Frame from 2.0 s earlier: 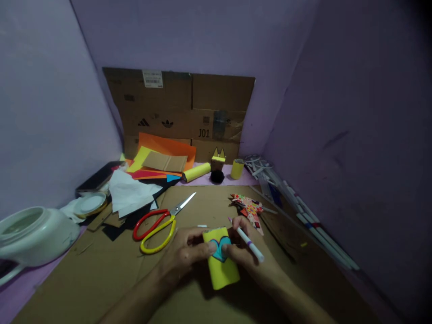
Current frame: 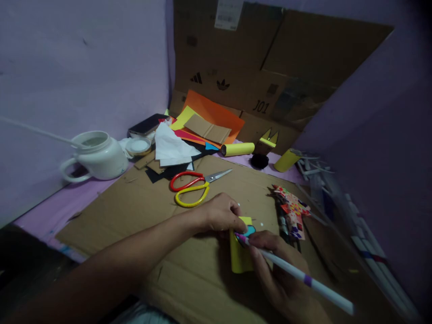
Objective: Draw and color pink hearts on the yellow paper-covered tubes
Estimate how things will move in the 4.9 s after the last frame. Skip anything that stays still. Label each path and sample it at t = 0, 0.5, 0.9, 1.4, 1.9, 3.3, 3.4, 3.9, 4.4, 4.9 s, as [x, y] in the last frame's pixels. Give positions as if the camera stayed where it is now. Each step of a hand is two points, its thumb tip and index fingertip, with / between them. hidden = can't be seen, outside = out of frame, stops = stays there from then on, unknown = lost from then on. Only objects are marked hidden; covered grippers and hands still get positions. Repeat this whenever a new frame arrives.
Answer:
white marker with pink tip: [296, 273] [292, 272] [292, 274] [294, 279] [292, 284] [294, 278] [296, 274] [295, 262] [300, 275] [292, 274]
right hand: [252, 250]/[248, 249] [250, 247]/[246, 248] [251, 247]/[248, 250] [252, 252]/[248, 253] [250, 254]/[246, 255] [256, 254]/[251, 257] [258, 253]/[253, 257] [261, 251]/[256, 258] [259, 255]/[253, 257] [253, 252]/[248, 253]

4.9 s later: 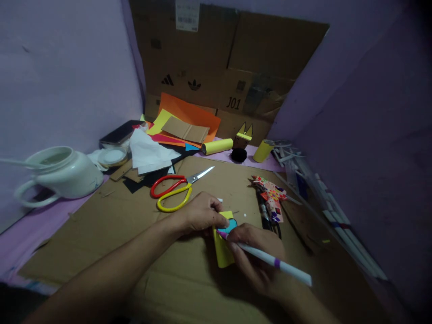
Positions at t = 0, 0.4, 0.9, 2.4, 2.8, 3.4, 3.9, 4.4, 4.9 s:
blue paper heart template: [228, 228] [227, 228] [228, 229] [228, 234] stops
white marker with pink tip: [267, 258] [273, 254] [274, 241] [272, 249] [328, 244] [299, 259] [292, 260] [294, 255] [304, 255]
left hand: [228, 224]/[223, 220] [228, 224]/[223, 220] [230, 225]/[224, 220] [237, 229]/[230, 227] [233, 230]/[227, 228] [233, 231]/[230, 229] [232, 230]/[230, 229] [235, 229]/[228, 229] [235, 228]/[229, 228]
right hand: [233, 245]/[228, 247] [239, 245]/[234, 248] [245, 238]/[242, 246] [230, 237]/[252, 229] [295, 214]/[262, 207] [255, 236]/[253, 242] [250, 239]/[249, 244] [253, 232]/[252, 240] [260, 232]/[257, 239]

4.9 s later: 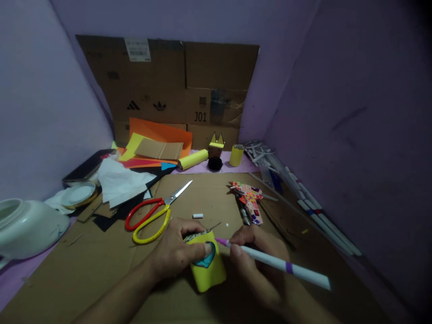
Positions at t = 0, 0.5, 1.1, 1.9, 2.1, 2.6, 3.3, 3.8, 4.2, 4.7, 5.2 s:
white marker with pink tip: [273, 261] [264, 261] [272, 271] [269, 281] [272, 282] [259, 281] [265, 272] [258, 279] [256, 278] [260, 264] [267, 256]
right hand: [232, 246]/[231, 255] [229, 250]/[228, 257] [233, 255]/[230, 257] [232, 260]/[230, 266] [230, 262]/[232, 268] [222, 273]/[221, 277] [228, 262]/[229, 268] [221, 274]/[222, 279] [221, 274]/[222, 276] [225, 259]/[226, 267] [231, 248]/[233, 260]

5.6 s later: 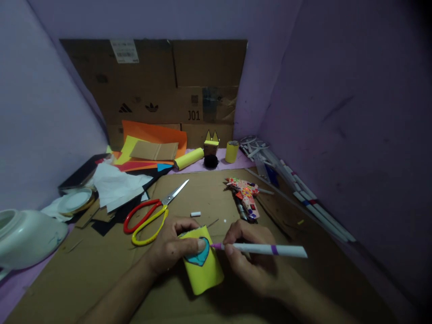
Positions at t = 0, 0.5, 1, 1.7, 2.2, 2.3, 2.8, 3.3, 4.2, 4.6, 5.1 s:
flattened yellow paper-covered tube: [203, 261] [202, 260] [205, 256] [213, 223] [212, 220] [212, 221] [212, 220] [207, 226] stops
blue paper heart template: [199, 253] [199, 251] [201, 248] [186, 211] [188, 208] [190, 207] [188, 206] stops
white marker with pink tip: [261, 248] [265, 247] [266, 235] [247, 229] [246, 229] [246, 230] [247, 231] [285, 216] [253, 243] stops
left hand: [206, 244]/[203, 243] [205, 244]/[202, 243] [208, 239]/[206, 236] [186, 202]/[187, 195] [185, 203]/[192, 197] [187, 201]/[192, 195] [195, 210]/[196, 195] [213, 245]/[212, 227] [219, 238]/[215, 224] stops
right hand: [226, 245]/[229, 255] [228, 244]/[230, 253] [231, 219]/[224, 218] [216, 230]/[226, 210] [215, 231]/[227, 207] [216, 231]/[227, 207] [217, 233]/[228, 208] [258, 201]/[240, 197] [220, 230]/[224, 240] stops

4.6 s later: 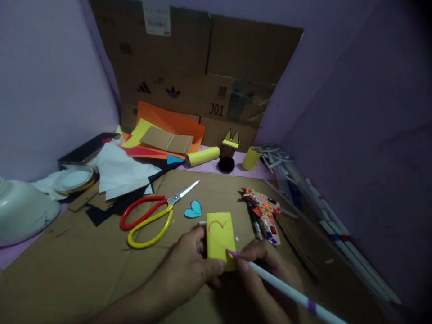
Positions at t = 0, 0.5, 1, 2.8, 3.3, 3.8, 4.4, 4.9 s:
flattened yellow paper-covered tube: [221, 240] [221, 242] [221, 242] [230, 292] [217, 250] [210, 242] [223, 276] [221, 264]
blue paper heart template: [194, 210] [194, 210] [194, 210] [200, 202] [256, 214] [324, 228] stops
white marker with pink tip: [285, 288] [284, 290] [284, 292] [209, 205] [366, 218] [258, 267] [277, 260] [278, 259]
left hand: [234, 267]/[227, 243] [234, 268]/[227, 243] [236, 270]/[228, 243] outside/[244, 307] [216, 280]/[223, 257] [224, 259]/[225, 232] [235, 291]/[242, 265] [234, 275]/[225, 267]
right hand: [238, 258]/[240, 271] [238, 258]/[239, 270] [236, 258]/[237, 272] [202, 206]/[201, 194] [319, 204]/[329, 201] [212, 265]/[233, 235] [247, 289]/[244, 235] [232, 267]/[245, 238]

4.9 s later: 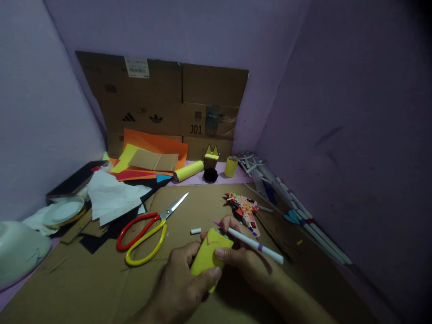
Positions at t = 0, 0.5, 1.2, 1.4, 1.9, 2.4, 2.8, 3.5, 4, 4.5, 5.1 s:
flattened yellow paper-covered tube: [211, 258] [209, 250] stops
white marker with pink tip: [250, 242] [291, 234] [258, 240] [262, 238] [258, 242] stops
left hand: [222, 266]/[217, 263] [219, 251]/[215, 257] [221, 251]/[220, 251] [220, 250]/[220, 249] [222, 250]/[221, 249] [221, 252]/[220, 249] [221, 252]/[220, 250] [221, 250]/[220, 249] [220, 249]/[219, 250] [220, 249]/[219, 254] [220, 250]/[219, 249]
right hand: [216, 255]/[227, 233] [265, 215]/[237, 221] [224, 230]/[221, 232] [229, 227]/[226, 232] [224, 230]/[222, 236] [223, 230]/[221, 236] [223, 230]/[221, 237] [225, 230]/[224, 239] [225, 231]/[224, 242] [223, 236]/[223, 246] [223, 232]/[223, 243]

